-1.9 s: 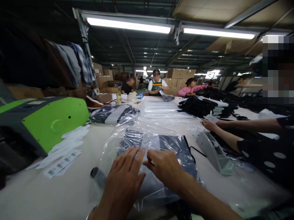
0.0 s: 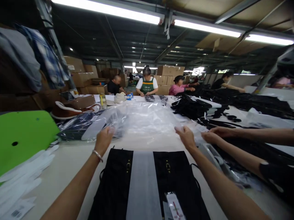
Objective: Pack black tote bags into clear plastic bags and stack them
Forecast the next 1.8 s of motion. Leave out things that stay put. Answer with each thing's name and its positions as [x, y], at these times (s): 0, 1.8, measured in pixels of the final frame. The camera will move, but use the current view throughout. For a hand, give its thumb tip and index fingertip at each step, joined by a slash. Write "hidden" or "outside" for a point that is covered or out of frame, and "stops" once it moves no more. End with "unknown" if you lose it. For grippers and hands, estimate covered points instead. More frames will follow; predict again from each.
black tote bag with white paper band: [145, 189] [145, 182]
clear plastic bag: [143, 121] [150, 132]
left hand: [114, 128]/[112, 132] [118, 144]/[115, 153]
right hand: [177, 126]/[182, 131] [179, 146]/[181, 153]

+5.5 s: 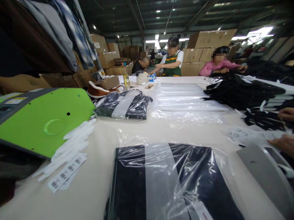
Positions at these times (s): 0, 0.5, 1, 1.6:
black tote bag with white paper band: [163, 189] [163, 189] [175, 157] [181, 143]

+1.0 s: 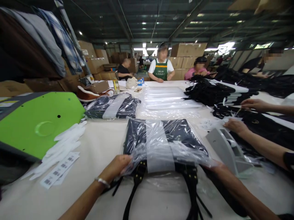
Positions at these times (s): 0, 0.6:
black tote bag with white paper band: [161, 147] [164, 134]
clear plastic bag: [163, 145] [162, 138]
left hand: [134, 157]/[130, 167] [119, 148]/[120, 155]
right hand: [200, 153]/[198, 154] [142, 167]/[135, 156]

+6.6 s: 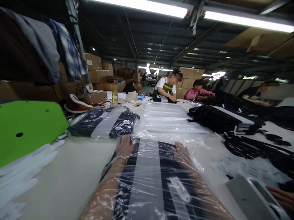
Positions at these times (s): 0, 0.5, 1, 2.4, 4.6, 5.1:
black tote bag with white paper band: [148, 177] [158, 191] [155, 201] [156, 211] [153, 194] [155, 190]
clear plastic bag: [149, 180] outside outside outside outside outside
left hand: [133, 142]/[128, 136] [136, 169]/[130, 157] unknown

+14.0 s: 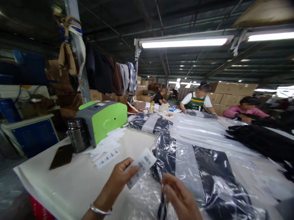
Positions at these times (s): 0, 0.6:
white barcode label strip: [141, 167] [189, 218]
left hand: [139, 166]/[137, 169] [179, 202]/[173, 188]

